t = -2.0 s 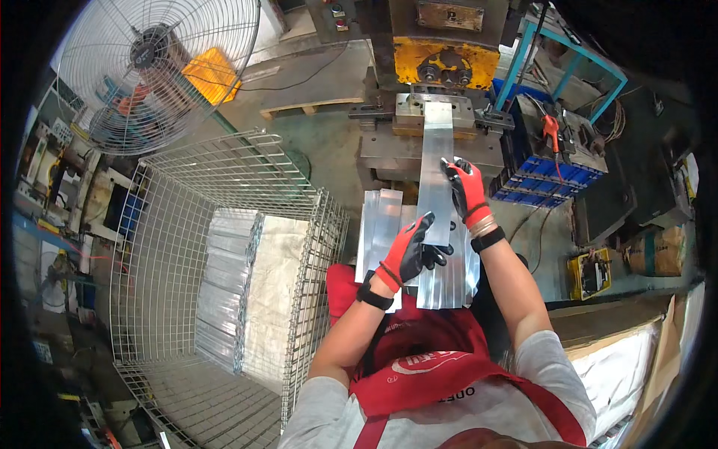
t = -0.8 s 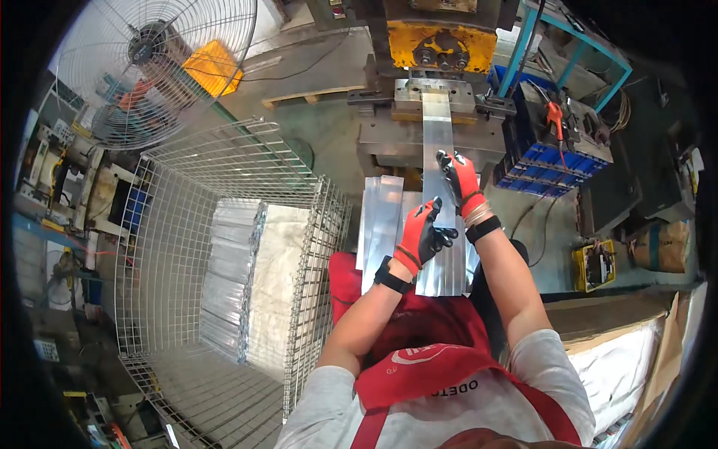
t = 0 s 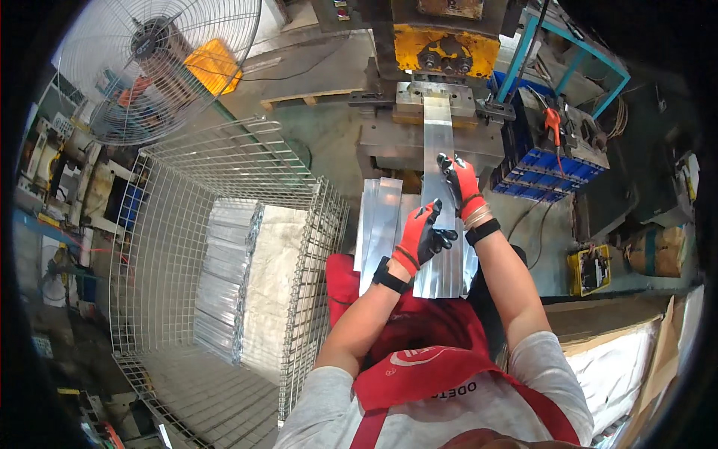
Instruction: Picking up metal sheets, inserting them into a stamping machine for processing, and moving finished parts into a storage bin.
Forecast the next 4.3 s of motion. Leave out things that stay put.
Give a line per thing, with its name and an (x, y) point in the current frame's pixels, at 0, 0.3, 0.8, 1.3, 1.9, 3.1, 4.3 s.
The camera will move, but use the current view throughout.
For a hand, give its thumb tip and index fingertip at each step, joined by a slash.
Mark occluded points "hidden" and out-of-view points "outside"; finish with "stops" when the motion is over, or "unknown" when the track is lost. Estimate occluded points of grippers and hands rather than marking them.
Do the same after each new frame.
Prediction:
long shiny metal strip: (439, 164) (430, 168) (412, 225) (440, 167) (437, 162) (436, 159) (375, 240)
left hand: (433, 202)/(439, 206) (421, 227)/(429, 219) (373, 240)/(366, 212) (431, 222)/(445, 222) (434, 201)/(447, 208) (434, 198)/(444, 203) (397, 280)/(365, 273)
right hand: (443, 155)/(442, 165) (442, 163)/(458, 147) (454, 229)/(448, 212) (449, 155)/(450, 161) (446, 145)/(438, 143) (441, 149)/(436, 153) (467, 245)/(447, 243)

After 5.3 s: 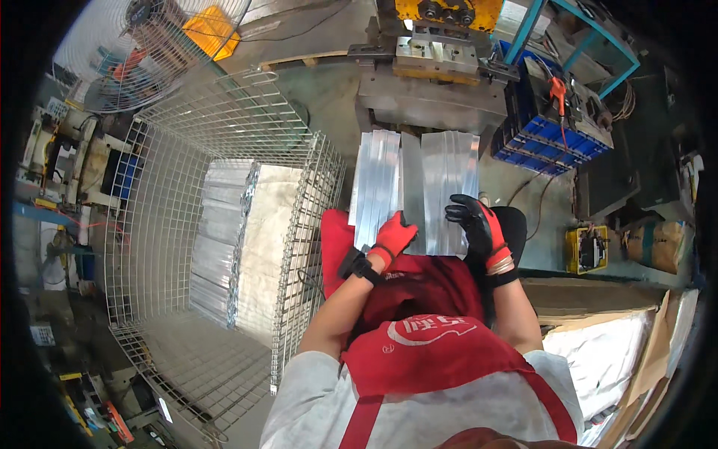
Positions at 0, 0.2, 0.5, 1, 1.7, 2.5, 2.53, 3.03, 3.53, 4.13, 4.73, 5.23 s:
long shiny metal strip: (413, 191) (427, 180) (444, 136) (438, 116) (438, 117) (439, 114) (438, 114) (437, 112) (419, 188) (441, 127) (439, 116) (435, 115)
left hand: (416, 227)/(406, 218) (415, 231)/(413, 210) (423, 190)/(433, 182) (441, 160)/(447, 168) (434, 147)/(445, 161) (435, 147)/(443, 159) (435, 147)/(443, 159) (428, 149)/(439, 158) (395, 204)/(391, 193) (429, 189)/(442, 184) (435, 155)/(451, 168) (434, 151)/(448, 165)
right hand: (474, 206)/(457, 198) (460, 191)/(447, 184) (444, 141)/(434, 137) (446, 118)/(435, 115) (445, 113)/(436, 114) (442, 115)/(444, 131) (442, 115)/(443, 130) (439, 114)/(439, 125) (448, 188)/(440, 163) (451, 110)/(453, 120) (444, 95)/(444, 101) (438, 106)/(441, 115)

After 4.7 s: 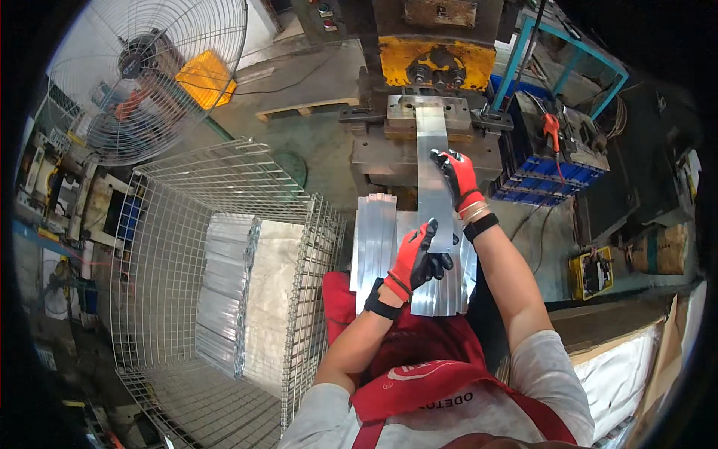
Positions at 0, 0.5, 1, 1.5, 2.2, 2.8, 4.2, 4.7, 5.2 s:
long shiny metal strip: (433, 177) (429, 175) (434, 177) (433, 177) (433, 177) (433, 176) (414, 257) (394, 251) hidden
left hand: (431, 222)/(447, 232) (429, 218)/(444, 229) (429, 220)/(438, 232) (431, 223)/(442, 235) (431, 218)/(439, 226) (431, 219)/(438, 227) (427, 314)/(388, 280) (409, 287)/(380, 262) (439, 304)/(425, 269)
right hand: (438, 153)/(437, 159) (433, 162)/(436, 170) (434, 160)/(437, 166) (436, 168)/(438, 174) (437, 168)/(440, 182) (436, 171)/(432, 175) (419, 259)/(420, 258) (459, 258)/(448, 255) (473, 261)/(462, 256)

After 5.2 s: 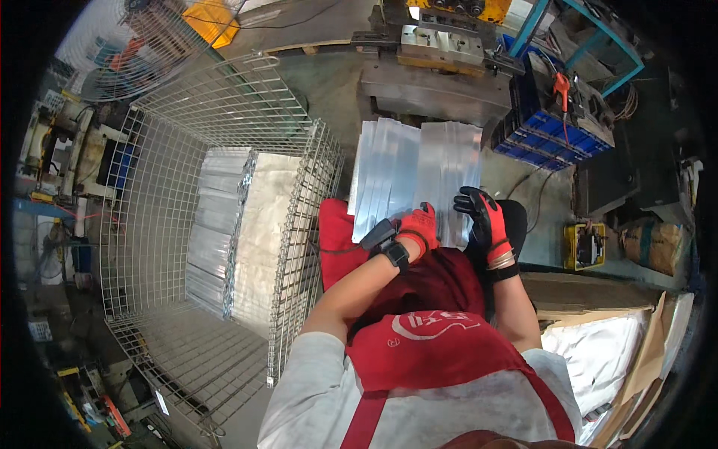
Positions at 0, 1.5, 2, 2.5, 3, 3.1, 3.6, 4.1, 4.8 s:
long shiny metal strip: (430, 182) (446, 106) (444, 107) (443, 107) (442, 106) (443, 105) (444, 106) (444, 103) (448, 133)
left hand: (437, 241)/(426, 203) (437, 159)/(444, 160) (441, 144)/(446, 152) (441, 140)/(444, 149) (443, 140)/(445, 149) (442, 139)/(445, 149) (444, 140)/(446, 148) (442, 143)/(452, 150) (379, 156)/(375, 136)
right hand: (477, 195)/(466, 190) (450, 99)/(454, 106) (449, 97)/(445, 100) (445, 100)/(446, 113) (447, 101)/(442, 106) (447, 99)/(442, 107) (447, 100)/(444, 112) (447, 98)/(447, 109) (458, 147)/(465, 142)

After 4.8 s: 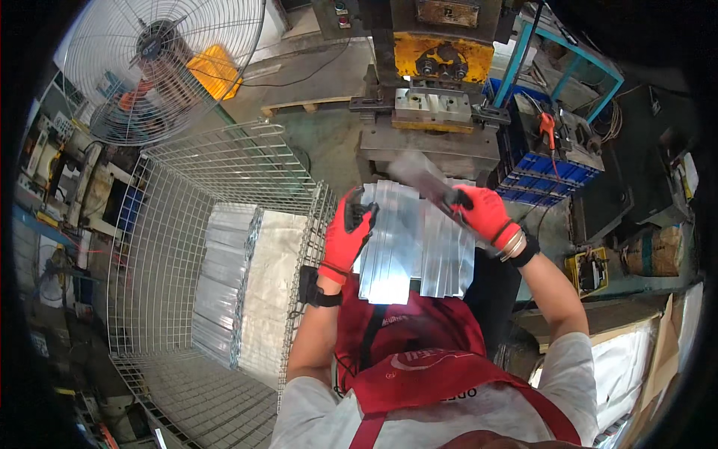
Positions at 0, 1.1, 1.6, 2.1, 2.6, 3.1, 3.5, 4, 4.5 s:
long shiny metal strip: (441, 193) (431, 167) (433, 164) (436, 164) (438, 166) (447, 242) (400, 244) hidden hidden
left hand: (379, 220)/(374, 201) (433, 198)/(446, 208) (434, 196)/(442, 205) (437, 196)/(447, 205) (438, 199)/(448, 205) (436, 306)/(447, 286) (414, 288)/(384, 271) (406, 287)/(378, 265) (367, 266)/(344, 279)
right hand: (451, 205)/(457, 200) (441, 152)/(429, 153) (437, 155)/(437, 168) (437, 158)/(439, 171) (444, 154)/(440, 165) (462, 228)/(443, 223) (467, 239)/(455, 236) (476, 246)/(465, 243) (418, 306)/(427, 301)

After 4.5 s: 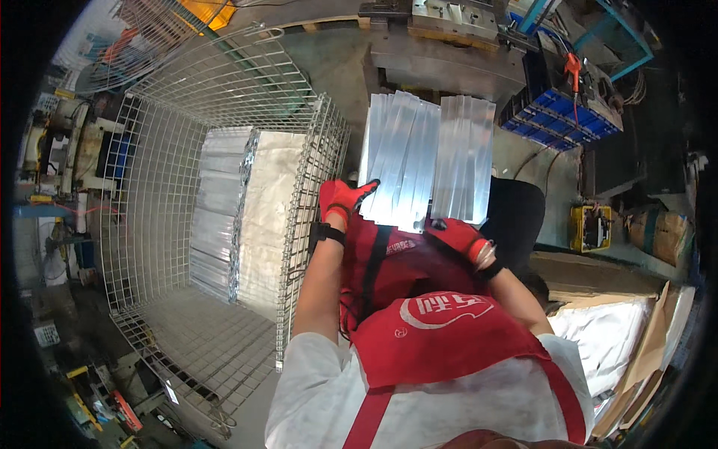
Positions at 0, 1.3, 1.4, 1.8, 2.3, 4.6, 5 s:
stack of shiny metal strips: (399, 164) (412, 198) (418, 184) (424, 128) (421, 143) (221, 378) (221, 424)
left hand: (374, 184)/(347, 198) (385, 243)/(394, 238) (386, 244)/(394, 232) (397, 184)/(397, 163) (399, 182)/(396, 169) (288, 411)/(284, 397) (264, 438)/(262, 424)
right hand: (428, 232)/(436, 227) (436, 200)/(420, 193) (437, 198)/(420, 191) (440, 163)/(444, 157) (425, 174)/(431, 160) (321, 416)/(314, 380) (340, 415)/(319, 400)

